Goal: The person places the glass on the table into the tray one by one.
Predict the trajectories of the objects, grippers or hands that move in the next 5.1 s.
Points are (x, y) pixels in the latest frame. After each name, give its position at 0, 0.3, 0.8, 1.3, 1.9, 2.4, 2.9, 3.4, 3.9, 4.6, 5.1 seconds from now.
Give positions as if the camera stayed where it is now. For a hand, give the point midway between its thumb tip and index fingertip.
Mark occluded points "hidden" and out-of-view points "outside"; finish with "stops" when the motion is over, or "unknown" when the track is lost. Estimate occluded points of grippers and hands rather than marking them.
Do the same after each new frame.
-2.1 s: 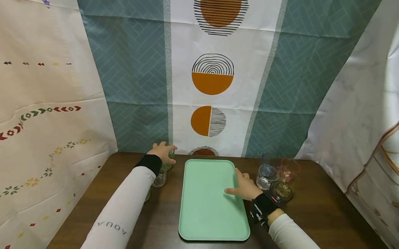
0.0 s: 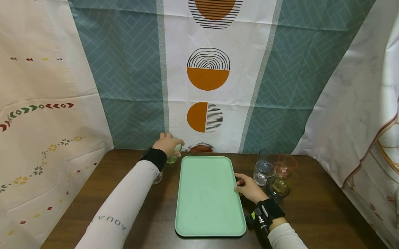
green glass: (173, 153) (177, 153) (187, 155) (190, 158) stops
left hand: (180, 150) (186, 150) (195, 152) (199, 156) (200, 155) (200, 154) (196, 151) (183, 153) (170, 161) (160, 169) (159, 169)

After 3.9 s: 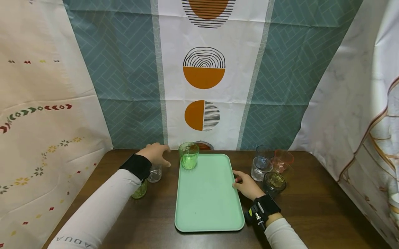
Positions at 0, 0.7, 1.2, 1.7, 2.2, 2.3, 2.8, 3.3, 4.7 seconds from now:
clear glass: (154, 172) (155, 171) (156, 170) (156, 168) (163, 166) (164, 166) (172, 166) (184, 168) (189, 173)
left hand: (168, 159) (159, 167) (158, 167) (159, 165) (167, 163) (168, 163) (176, 163) (188, 165) (195, 172)

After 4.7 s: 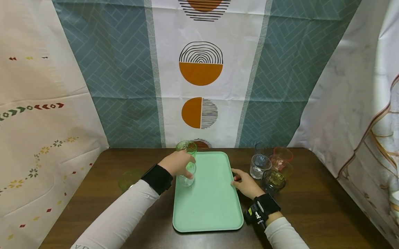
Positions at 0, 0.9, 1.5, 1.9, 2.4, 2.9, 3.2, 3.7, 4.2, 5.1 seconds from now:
green glass: (130, 182) (130, 182) (130, 182) (130, 182) (130, 182) (130, 182) (133, 186) (132, 186) (134, 185) (152, 187)
left hand: (192, 171) (192, 170) (180, 170) (167, 173) (152, 181) (143, 182) (139, 182) (137, 182) (138, 182) (157, 186)

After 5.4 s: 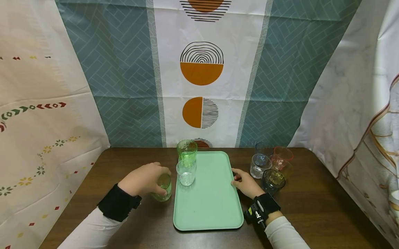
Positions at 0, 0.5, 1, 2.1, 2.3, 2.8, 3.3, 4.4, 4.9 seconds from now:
green glass: (161, 187) (175, 190) (185, 197) stops
left hand: (165, 187) (179, 190) (189, 195) (194, 198) (195, 190) (162, 148) (174, 166) (177, 171) (178, 171)
right hand: (230, 176) (230, 176) (230, 176) (231, 176) (230, 176) (230, 175) (230, 176) (243, 157) (252, 160)

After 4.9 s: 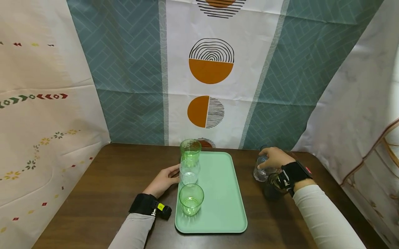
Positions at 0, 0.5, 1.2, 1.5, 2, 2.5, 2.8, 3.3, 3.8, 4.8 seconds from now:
clear glass: (262, 169) (263, 170) (263, 170) (262, 170) (260, 169) (255, 165) (249, 163) (238, 158) (228, 154) (213, 151)
right hand: (257, 162) (257, 164) (256, 165) (255, 165) (251, 164) (246, 158) (241, 156) (230, 150) (221, 147) (206, 144)

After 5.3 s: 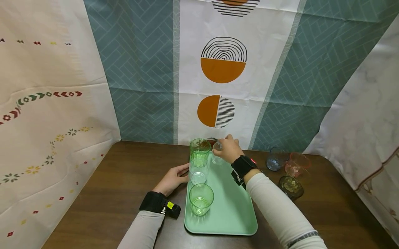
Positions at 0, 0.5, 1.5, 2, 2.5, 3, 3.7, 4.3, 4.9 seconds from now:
right hand: (213, 148) (212, 150) (211, 149) (214, 146) (230, 142) (259, 143) (269, 147) stops

